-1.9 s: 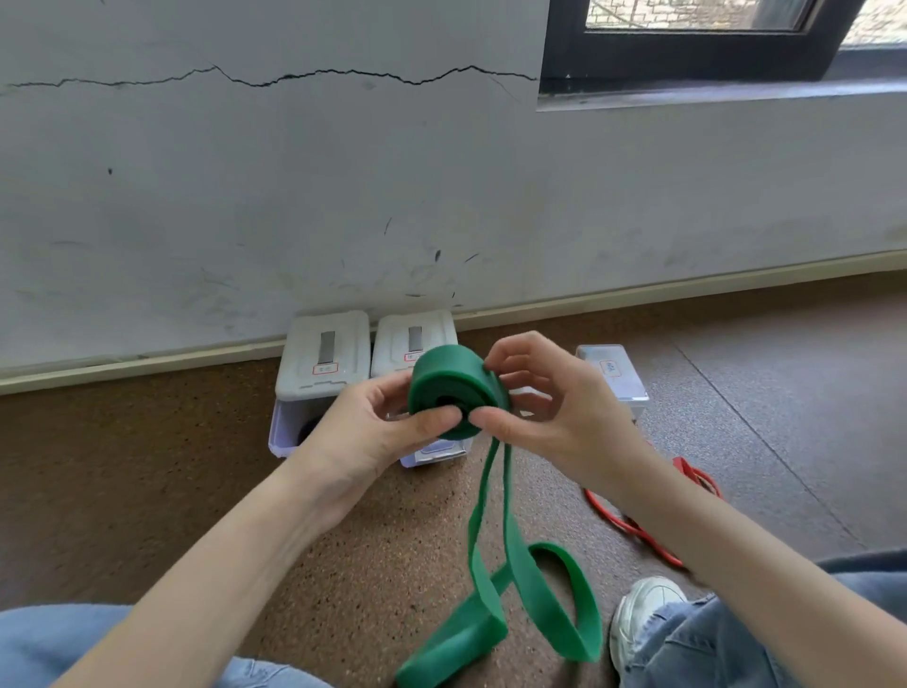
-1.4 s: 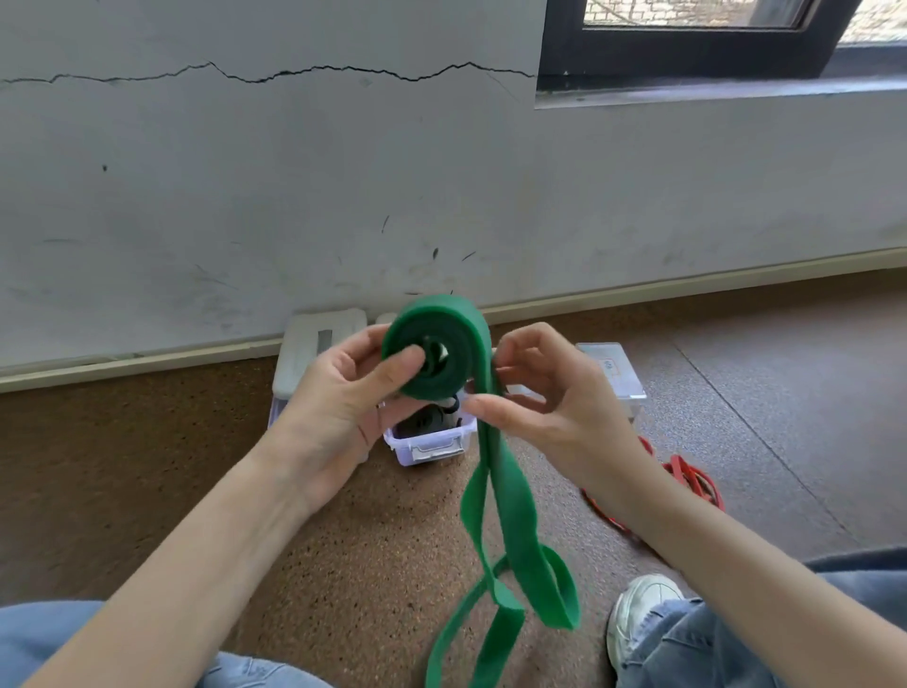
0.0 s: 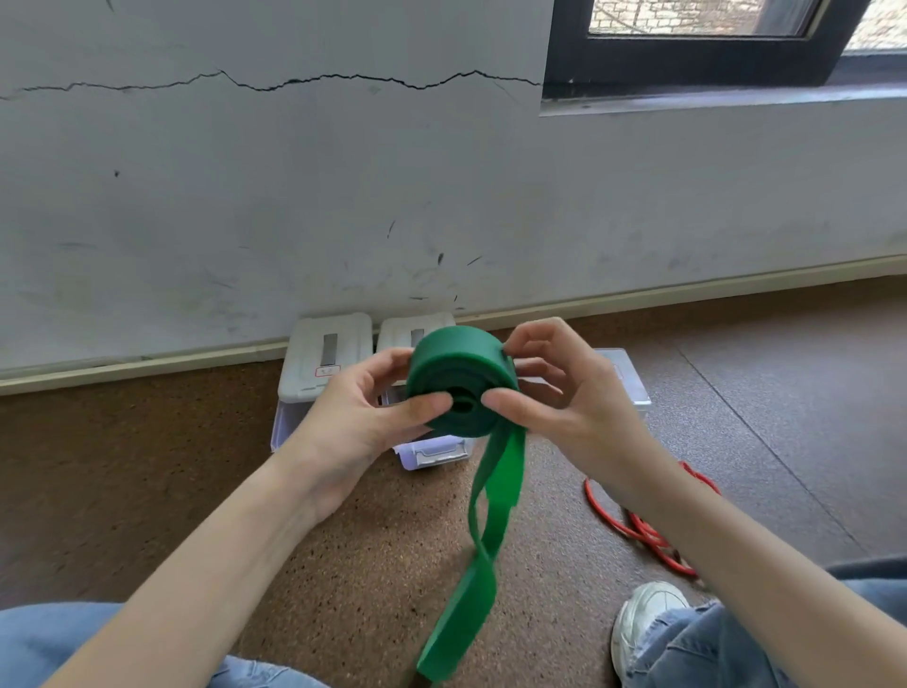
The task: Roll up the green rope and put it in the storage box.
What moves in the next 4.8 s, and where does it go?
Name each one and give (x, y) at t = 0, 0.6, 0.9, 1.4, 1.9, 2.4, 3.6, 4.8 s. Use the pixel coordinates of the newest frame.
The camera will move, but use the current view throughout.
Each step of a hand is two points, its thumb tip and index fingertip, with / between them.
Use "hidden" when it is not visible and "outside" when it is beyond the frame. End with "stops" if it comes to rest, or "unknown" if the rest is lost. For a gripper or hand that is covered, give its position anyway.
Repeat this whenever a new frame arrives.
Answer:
green resistance band: (462, 383) (465, 377) (473, 432) (470, 418) (468, 388) (452, 381) (472, 411) (603, 439)
left hand: (449, 410)/(449, 360) (438, 390)/(450, 352) (467, 457)/(467, 404) (463, 439)/(460, 385) (429, 391)/(440, 356) (443, 400)/(455, 364) (440, 404)/(452, 372) (585, 417)/(579, 395)
right hand: (480, 401)/(503, 357) (481, 400)/(511, 347) (487, 443)/(483, 394) (488, 437)/(500, 388) (485, 412)/(512, 360) (491, 412)/(510, 359) (501, 422)/(525, 382) (640, 430)/(648, 398)

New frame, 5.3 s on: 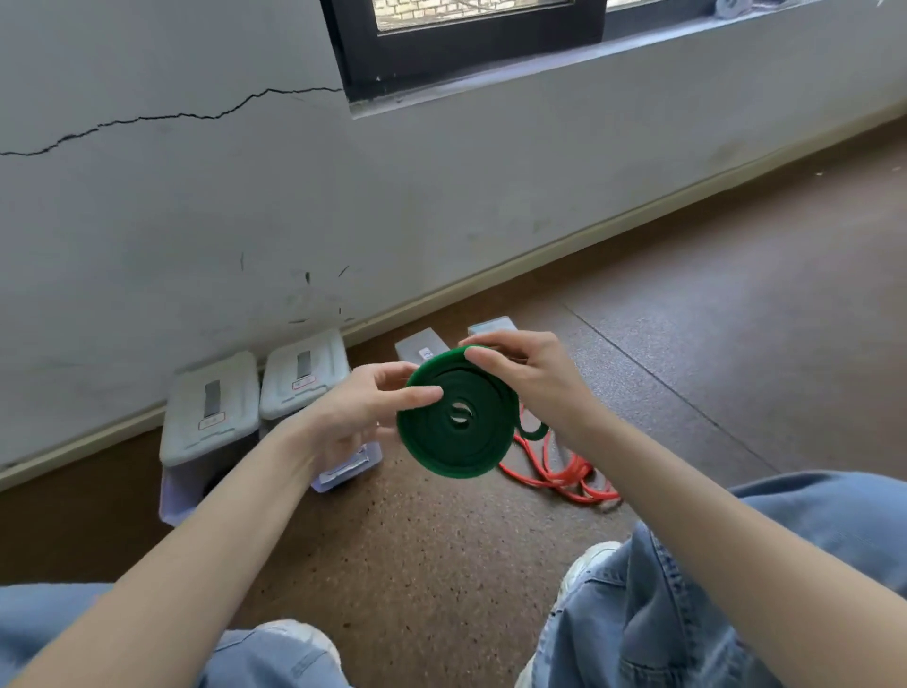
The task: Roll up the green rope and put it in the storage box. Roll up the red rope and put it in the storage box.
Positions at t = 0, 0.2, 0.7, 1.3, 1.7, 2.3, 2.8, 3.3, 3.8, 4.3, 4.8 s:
green resistance band: (458, 414) (458, 397) (446, 360) (520, 328) (529, 334) (536, 331) (516, 323) (497, 355) (496, 357) (499, 365) (499, 365)
red knotted resistance band: (564, 475) (564, 475) (564, 475) (564, 475) (564, 475) (564, 475) (564, 475) (564, 475) (564, 475) (576, 456) (484, 389)
small clear box with hinged lid: (493, 329) (493, 329) (493, 329) (495, 339) (497, 330) (498, 309) (495, 303) (475, 296) (476, 305) (367, 355) (367, 355)
left hand: (442, 392)/(449, 377) (447, 384)/(455, 379) (449, 365)/(445, 374) (487, 353)/(480, 358) (496, 369)/(484, 363) (496, 318)/(508, 335) (497, 386)/(500, 375) (492, 382)/(491, 381) (493, 385)/(495, 375) (487, 450)/(490, 435) (474, 348)/(474, 354)
right hand: (470, 348)/(457, 348) (478, 340)/(467, 349) (439, 407)/(467, 344) (510, 343)/(533, 334) (522, 351)/(544, 337) (537, 371)/(550, 330) (504, 340)/(525, 334) (489, 383)/(509, 350) (498, 384)/(509, 360) (518, 421)/(538, 409) (443, 315)/(449, 309)

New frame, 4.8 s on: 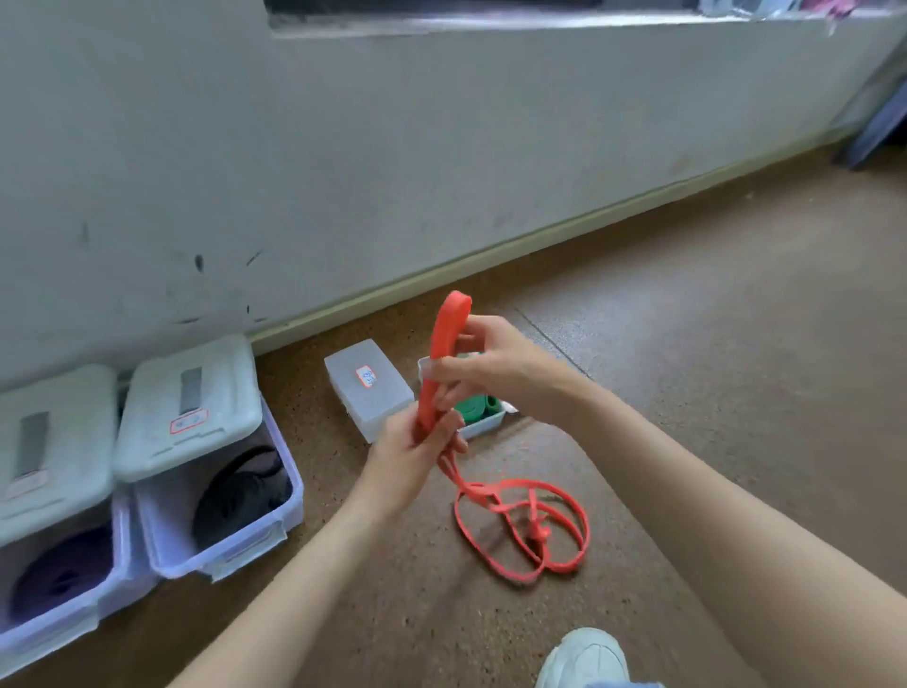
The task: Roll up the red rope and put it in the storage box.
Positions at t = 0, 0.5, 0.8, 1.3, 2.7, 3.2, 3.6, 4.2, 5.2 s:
red knotted resistance band: (468, 475) outside outside outside outside outside outside outside outside
left hand: (455, 414)/(458, 425) (333, 450)/(375, 435) (413, 539)/(438, 525) (317, 381)/(373, 434) (306, 449)/(329, 475) (374, 571)/(360, 489) (329, 526)/(317, 541) (441, 623)/(445, 577) (387, 525)/(377, 520)
right hand: (419, 374)/(430, 366) (390, 466)/(405, 525) (393, 460)/(383, 502) (318, 631)/(314, 622) (363, 610)/(360, 629) (392, 565)/(400, 595) (469, 590)/(467, 556) (413, 596)/(429, 556) (400, 539)/(407, 536)

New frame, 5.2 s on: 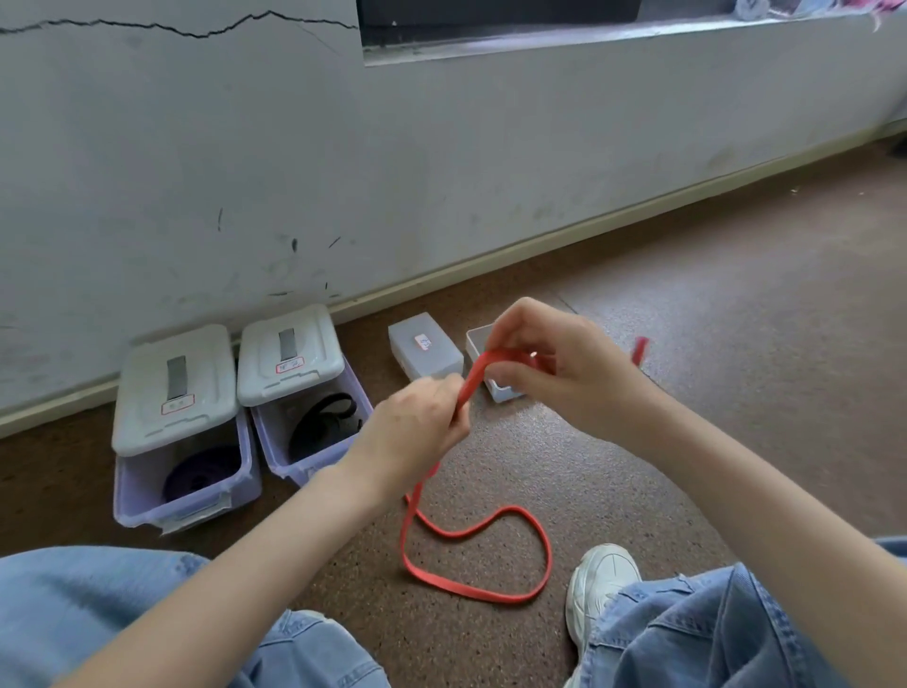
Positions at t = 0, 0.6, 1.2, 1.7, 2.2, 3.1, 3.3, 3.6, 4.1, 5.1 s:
red knotted resistance band: (461, 411) (483, 412) (480, 406) (482, 421) (498, 435) (490, 439) (490, 440) (494, 418) (498, 422) (488, 472)
left hand: (466, 389)/(457, 393) (486, 373)/(460, 374) (472, 393)/(455, 390) (454, 386)/(439, 379) (472, 412)/(465, 413) (482, 403)/(451, 398) (499, 426)/(496, 385) (476, 410)/(474, 403) (456, 432)/(451, 430) (481, 443)/(475, 434)
right hand: (483, 370)/(492, 350) (481, 390)/(484, 351) (488, 379)/(488, 341) (500, 392)/(502, 372) (496, 359)/(501, 338) (492, 399)/(487, 394) (501, 398)/(486, 385) (529, 341)/(520, 332) (545, 321)/(541, 294) (498, 417)/(494, 390)

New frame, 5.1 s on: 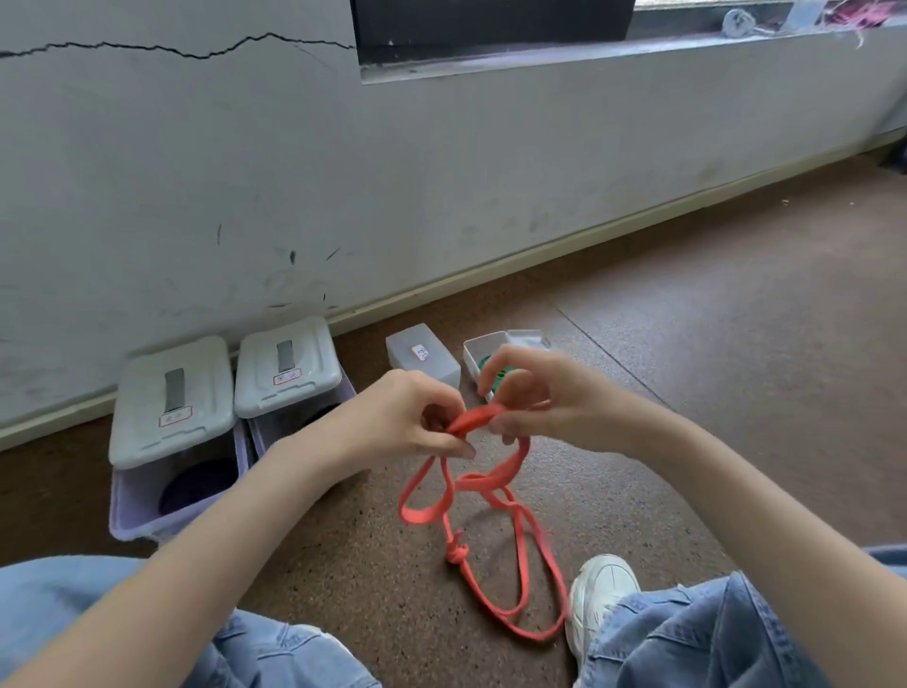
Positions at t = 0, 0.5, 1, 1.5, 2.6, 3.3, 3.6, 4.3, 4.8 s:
red knotted resistance band: (482, 482) (500, 482) (500, 478) (506, 460) (505, 492) (480, 453) (480, 430) (476, 403) (478, 425)
left hand: (476, 453)/(469, 444) (466, 456)/(465, 446) (473, 445)/(481, 438) (457, 413)/(467, 413) (463, 441)/(477, 424) (467, 394)/(473, 375) (461, 375)/(463, 358) (456, 373)/(461, 356) (470, 414)/(484, 393)
right hand: (492, 427)/(487, 401) (486, 412)/(483, 396) (474, 452)/(458, 403) (478, 412)/(464, 384) (463, 437)/(443, 418) (468, 397)/(465, 367) (475, 376)/(486, 337) (477, 371)/(490, 350) (473, 406)/(453, 384)

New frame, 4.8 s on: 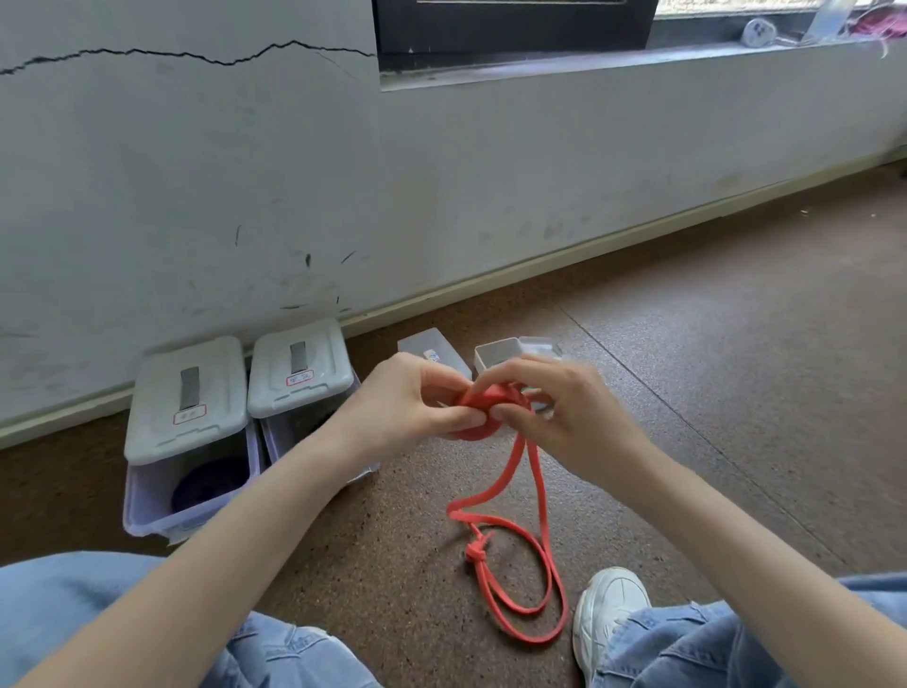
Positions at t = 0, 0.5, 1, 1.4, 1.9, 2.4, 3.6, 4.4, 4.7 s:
red knotted resistance band: (493, 433) (490, 396) (476, 368) (489, 372) (491, 392) (483, 365) (486, 412) (459, 369) (459, 350)
left hand: (485, 422)/(501, 401) (488, 399)/(494, 379) (479, 382)/(483, 356) (488, 405)/(494, 374) (477, 418)/(488, 383) (477, 393)/(477, 363) (472, 415)/(485, 390) (455, 376)/(464, 349) (456, 357)/(462, 340)
right hand: (488, 414)/(469, 391) (500, 399)/(511, 376) (486, 388)/(510, 367) (509, 364)/(504, 335) (500, 379)/(492, 353) (503, 380)/(519, 354) (493, 392)/(475, 351) (502, 381)/(508, 349) (492, 385)/(513, 359)

